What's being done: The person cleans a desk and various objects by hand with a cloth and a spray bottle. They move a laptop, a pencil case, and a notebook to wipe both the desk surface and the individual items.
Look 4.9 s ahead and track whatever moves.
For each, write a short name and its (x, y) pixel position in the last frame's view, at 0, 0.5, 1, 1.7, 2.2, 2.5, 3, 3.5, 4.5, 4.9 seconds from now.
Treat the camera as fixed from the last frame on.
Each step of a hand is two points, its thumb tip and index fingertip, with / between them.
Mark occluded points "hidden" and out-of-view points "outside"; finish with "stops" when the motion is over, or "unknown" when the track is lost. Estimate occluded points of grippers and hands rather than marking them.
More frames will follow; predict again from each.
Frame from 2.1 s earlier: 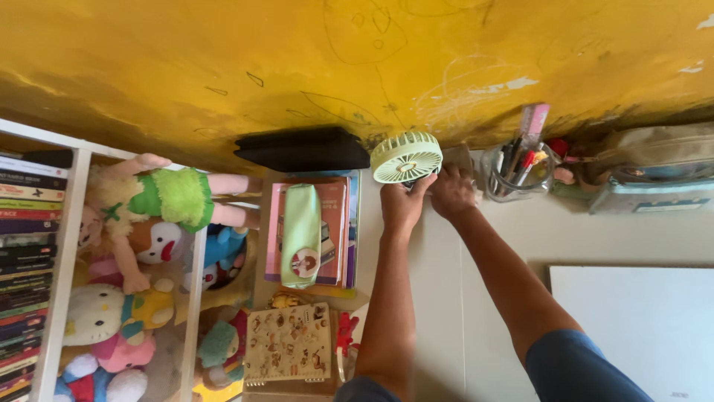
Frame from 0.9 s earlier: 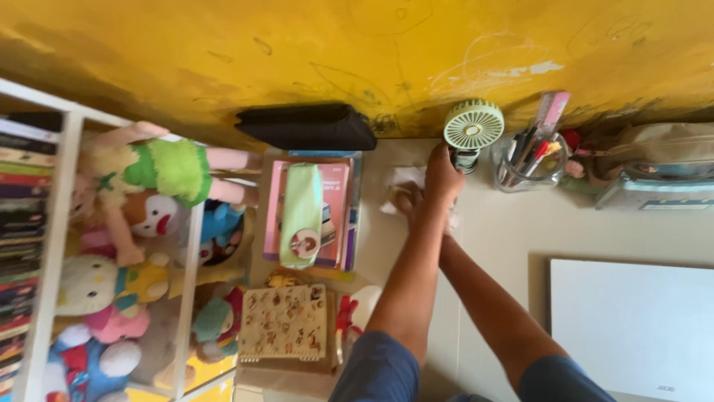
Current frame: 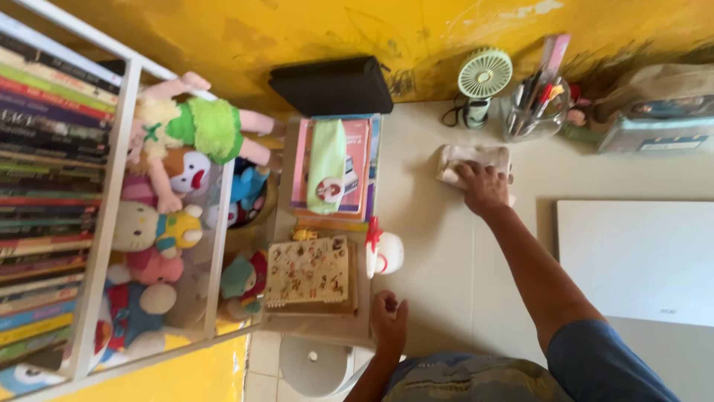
beige cleaning cloth: (474, 165) (467, 310) (475, 250) (426, 275) (440, 315) stops
white spray bottle with red nozzle: (383, 251) (381, 249) (400, 301) (308, 358) (234, 267) (256, 225) (261, 215) stops
sticker-covered spiral notebook with folders: (309, 274) (309, 274) (309, 274) (309, 274) (309, 274) (309, 274) (309, 274) (325, 274) (441, 242) (489, 196)
left hand: (406, 302)/(394, 296) (400, 253)/(365, 231) (409, 291)/(394, 281) (293, 345)/(295, 340) (237, 254)/(235, 248) (261, 209)/(261, 205) (282, 216)/(257, 197) (308, 293)/(298, 283) (398, 265)/(379, 236) (450, 217)/(430, 195)
right hand: (466, 190)/(458, 171) (472, 333)/(452, 309) (471, 265)/(456, 250) (441, 287)/(423, 273) (394, 295)/(404, 274) (386, 291)/(406, 280) (388, 290)/(403, 285) (378, 283)/(385, 293) (509, 266)/(516, 262) (542, 214)/(549, 201)

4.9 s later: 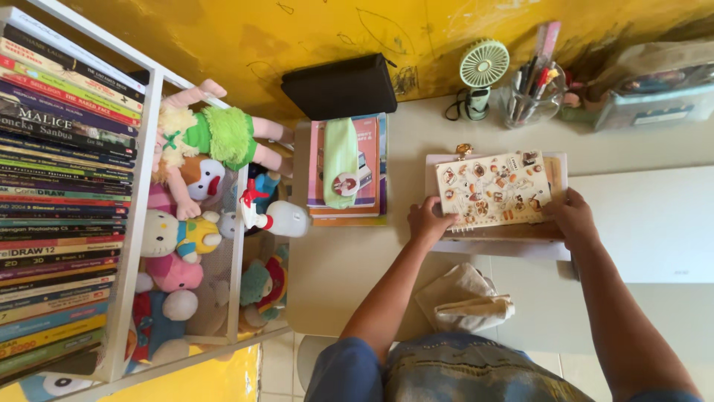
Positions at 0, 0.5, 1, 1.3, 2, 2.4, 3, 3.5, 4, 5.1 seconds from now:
beige cleaning cloth: (464, 301) (464, 301) (464, 301) (448, 280) (439, 306) (306, 258) (374, 328) (328, 261) (505, 281) (431, 268)
white spray bottle with red nozzle: (279, 218) (279, 218) (279, 218) (284, 218) (325, 350) (329, 378) (314, 375) (329, 363) (412, 302) (517, 274)
sticker-covered spiral notebook with folders: (495, 193) (491, 184) (489, 176) stops
left hand: (459, 218)/(437, 199) (459, 206)/(436, 192) (379, 238)/(358, 238) (298, 215)/(261, 213) (337, 328)/(333, 316) (331, 339)/(327, 333) (318, 348)/(312, 339) (337, 342)/(328, 332) (428, 295)/(416, 274) (397, 247)/(399, 242)
right hand: (546, 207)/(551, 195) (542, 202)/(558, 183) (509, 335)/(479, 302) (464, 318)/(452, 281) (467, 338)/(448, 307) (337, 275)/(320, 262) (424, 350)/(393, 335) (361, 269)/(342, 262) (514, 306)/(504, 277) (449, 298)/(437, 270)

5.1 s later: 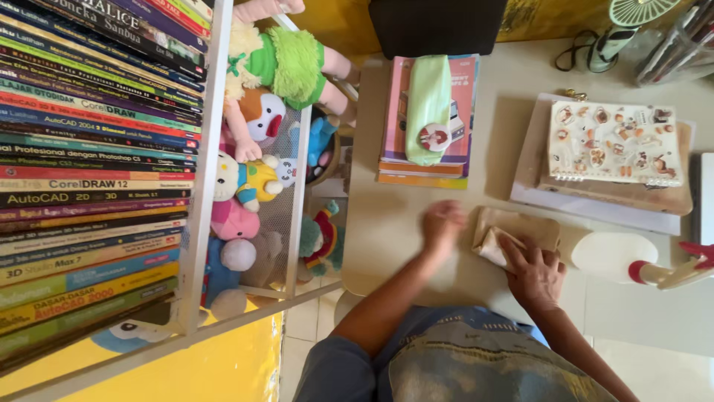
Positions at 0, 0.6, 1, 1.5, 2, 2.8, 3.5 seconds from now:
beige cleaning cloth: (515, 238) (513, 241) (512, 238) (513, 232) (522, 234) (462, 136) (475, 171)
stack of books with green pencil case on top: (430, 115) (430, 115) (429, 113) (413, 147) (387, 224) (397, 234) (397, 234)
left hand: (456, 208)/(459, 203) (420, 180)/(423, 181) (418, 177)/(421, 180) (395, 202)/(397, 205) (375, 279)/(378, 279) (389, 334)/(385, 337) (417, 48)/(402, 2)
right hand: (510, 269)/(503, 238) (506, 272)/(500, 241) (505, 270)/(500, 239) (506, 264)/(501, 234) (516, 267)/(508, 235) (444, 160)/(446, 132) (472, 203)/(463, 170)

